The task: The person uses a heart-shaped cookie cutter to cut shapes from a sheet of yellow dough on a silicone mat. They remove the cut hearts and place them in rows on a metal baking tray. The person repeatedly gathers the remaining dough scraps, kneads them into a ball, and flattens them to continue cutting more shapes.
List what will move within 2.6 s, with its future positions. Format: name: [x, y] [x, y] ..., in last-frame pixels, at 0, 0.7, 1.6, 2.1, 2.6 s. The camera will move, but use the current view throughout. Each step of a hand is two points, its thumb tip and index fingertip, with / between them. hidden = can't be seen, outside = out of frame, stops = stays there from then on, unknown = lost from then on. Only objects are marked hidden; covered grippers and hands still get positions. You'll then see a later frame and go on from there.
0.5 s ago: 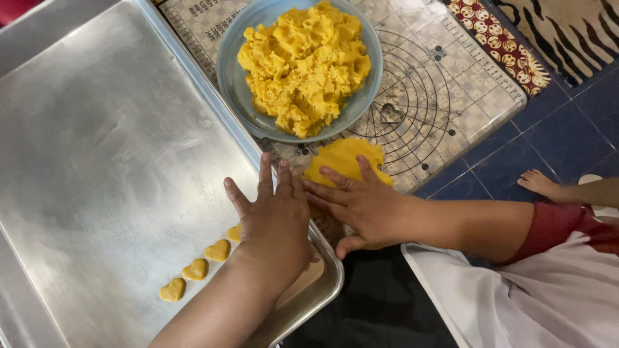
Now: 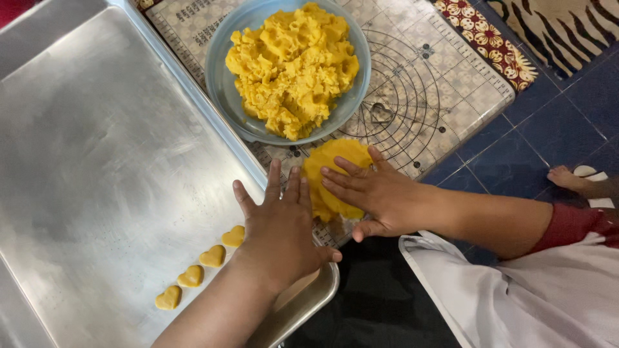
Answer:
left hand: [343, 255]/[303, 176] [364, 262]/[317, 176] [376, 282]/[335, 193] [367, 285]/[339, 196] [365, 279]/[330, 189]
right hand: [353, 238]/[323, 181] [365, 236]/[335, 172] [380, 223]/[348, 167] [381, 236]/[352, 199] [371, 201]/[348, 171]

